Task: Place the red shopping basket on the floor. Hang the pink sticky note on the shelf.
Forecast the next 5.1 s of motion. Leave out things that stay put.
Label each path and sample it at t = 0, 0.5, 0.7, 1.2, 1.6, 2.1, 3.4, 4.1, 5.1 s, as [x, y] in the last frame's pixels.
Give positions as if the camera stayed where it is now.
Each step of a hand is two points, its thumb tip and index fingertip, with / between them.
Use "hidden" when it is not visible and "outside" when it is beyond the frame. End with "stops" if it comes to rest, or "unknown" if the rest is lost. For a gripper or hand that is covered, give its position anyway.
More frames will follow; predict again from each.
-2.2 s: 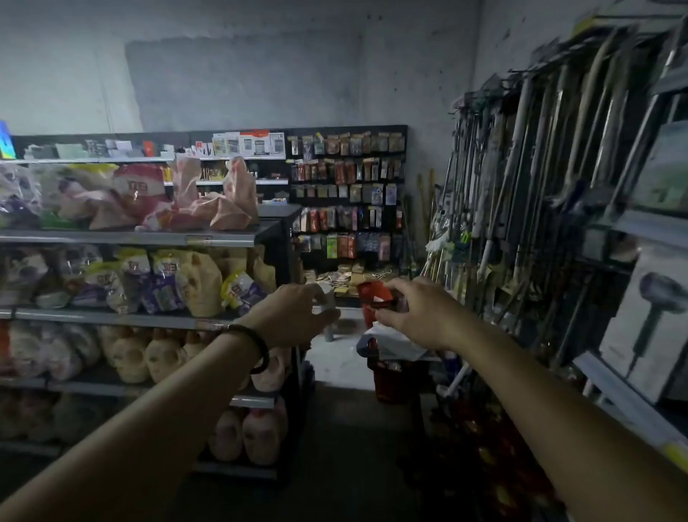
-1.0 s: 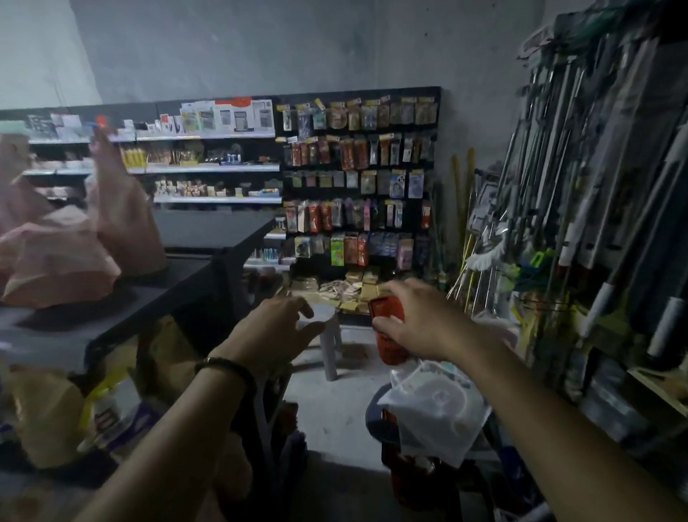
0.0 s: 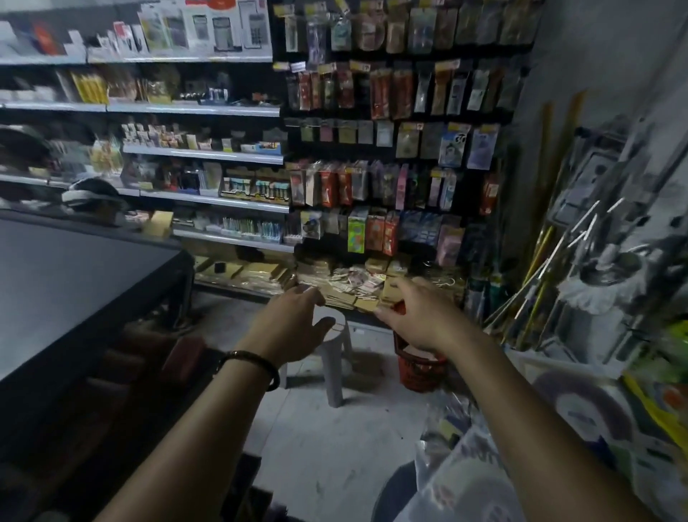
pink sticky note pack: hidden hidden hidden hidden hidden hidden hidden [360, 254] [371, 278]
left hand: [334, 318]/[327, 295] [321, 292]/[312, 283] [317, 297]/[314, 292] [330, 272]/[330, 269] [355, 248]/[353, 246] [358, 233]/[355, 232] [349, 215]/[348, 215] [334, 257]/[335, 258] [359, 275]/[360, 275]
right hand: [373, 306]/[389, 275] [345, 281]/[357, 269] [338, 281]/[347, 271] [353, 264]/[357, 258] [380, 243]/[383, 243] [381, 233]/[383, 233] [359, 221]/[363, 221] [346, 258]/[349, 261] [372, 281]/[373, 281]

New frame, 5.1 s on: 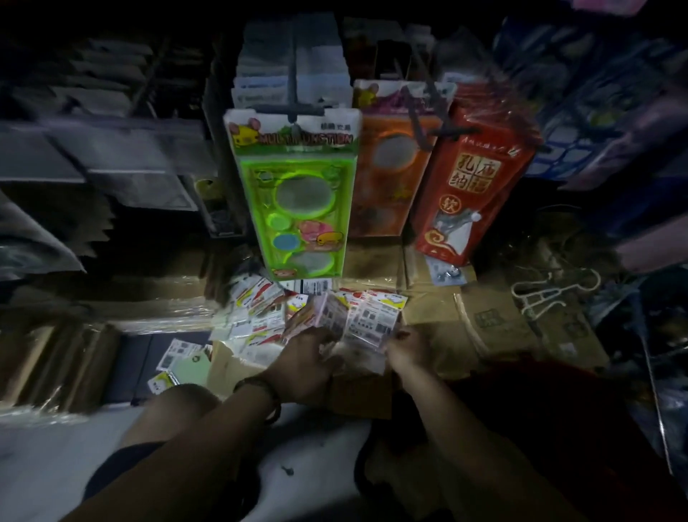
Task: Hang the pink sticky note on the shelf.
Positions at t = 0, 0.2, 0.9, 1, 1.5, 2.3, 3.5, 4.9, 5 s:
pink sticky note pack: [372, 323] [374, 317] [370, 319] [375, 314] [347, 348] hidden hidden hidden hidden
pink sticky note pack: hidden hidden hidden [361, 336] [284, 377] hidden hidden hidden hidden
left hand: [343, 361]/[339, 343] [362, 336]/[358, 327] [366, 328]/[367, 336] [369, 331]/[370, 335] [321, 385]/[335, 363] unknown
right hand: [380, 340]/[383, 337] [382, 324]/[384, 329] [377, 342]/[379, 334] [383, 347]/[382, 342] [317, 417]/[342, 373] unknown

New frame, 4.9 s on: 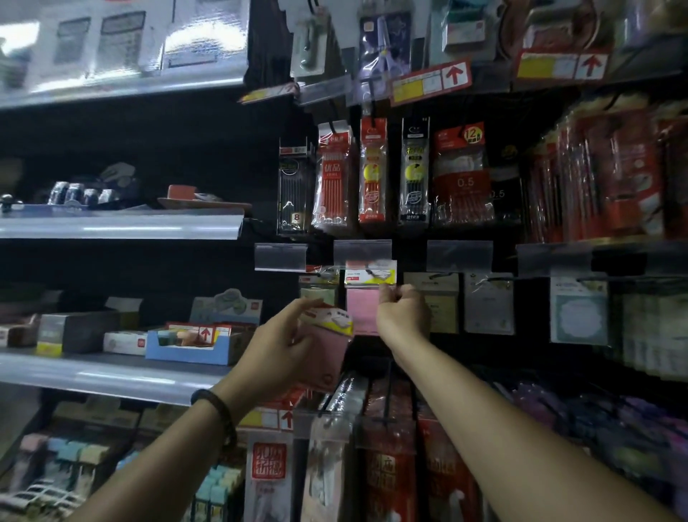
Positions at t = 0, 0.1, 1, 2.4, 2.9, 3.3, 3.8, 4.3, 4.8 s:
pink sticky note pack: [327, 344] [329, 344] [364, 299] [361, 288] stops
left hand: [309, 331]/[324, 299] [313, 330]/[324, 303] [355, 325]/[342, 269] outside outside outside outside outside outside
right hand: [388, 283]/[390, 296] [389, 290]/[400, 295] [389, 268]/[380, 278] outside outside outside outside outside outside

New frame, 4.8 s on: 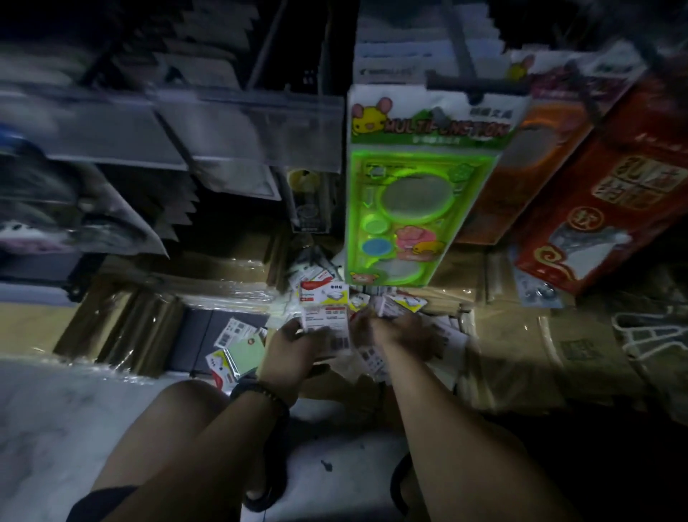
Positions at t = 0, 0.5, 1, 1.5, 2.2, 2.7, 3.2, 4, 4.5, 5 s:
pink sticky note pack: hidden [413, 342] [424, 411] hidden hidden hidden hidden hidden hidden hidden
pink sticky note pack: [326, 317] [332, 332] [333, 385] hidden hidden hidden hidden hidden hidden hidden
left hand: [326, 331]/[328, 324] [332, 337]/[330, 334] [291, 368]/[355, 359] outside unknown
right hand: [365, 307]/[389, 327] [396, 343]/[403, 328] [436, 393]/[425, 368] unknown

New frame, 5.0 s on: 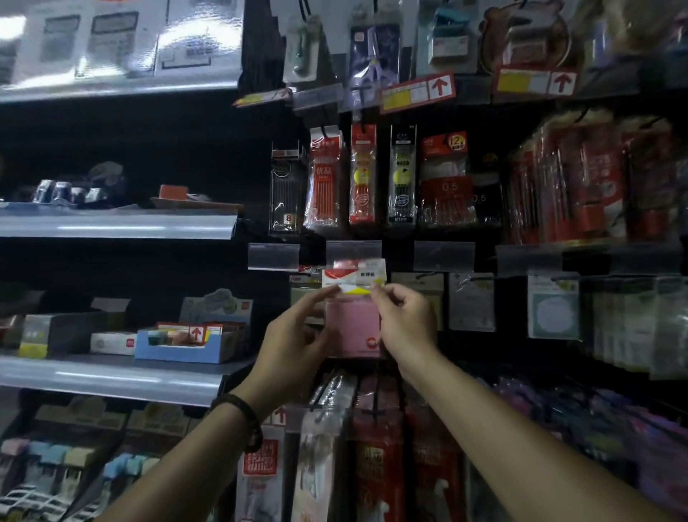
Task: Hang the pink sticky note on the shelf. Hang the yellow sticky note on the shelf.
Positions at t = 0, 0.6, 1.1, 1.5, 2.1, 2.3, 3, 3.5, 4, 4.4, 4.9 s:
pink sticky note pack: [353, 314] [358, 300] [359, 299] [351, 294] stops
left hand: [330, 328]/[337, 287] [333, 311]/[338, 269] [343, 324]/[338, 286] outside outside outside outside outside outside outside outside
right hand: [374, 282]/[370, 303] [374, 269]/[373, 288] [378, 297]/[387, 311] [449, 477]/[461, 514] outside outside outside outside outside outside outside

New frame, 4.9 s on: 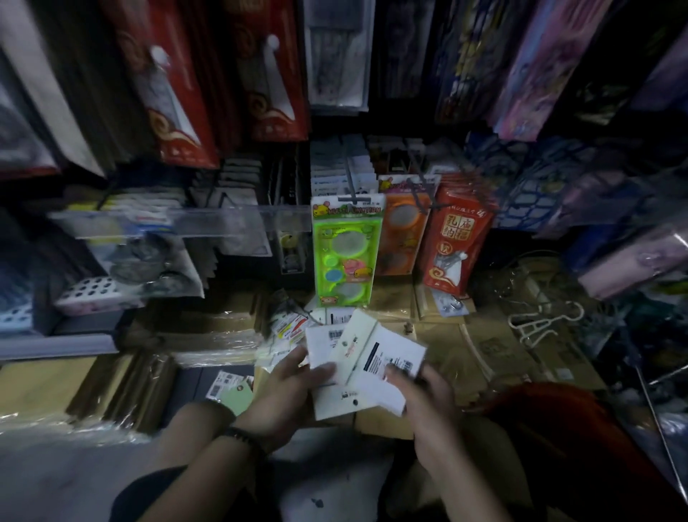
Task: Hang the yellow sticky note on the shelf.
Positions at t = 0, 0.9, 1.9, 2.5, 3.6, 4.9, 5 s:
yellow sticky note pack: [331, 375] [255, 307] outside hidden outside outside outside
yellow sticky note pack: [378, 364] [329, 295] outside outside hidden hidden hidden
left hand: [332, 371]/[334, 350] [233, 324]/[259, 305] outside unknown
right hand: [386, 372]/[389, 363] [319, 311]/[325, 302] unknown

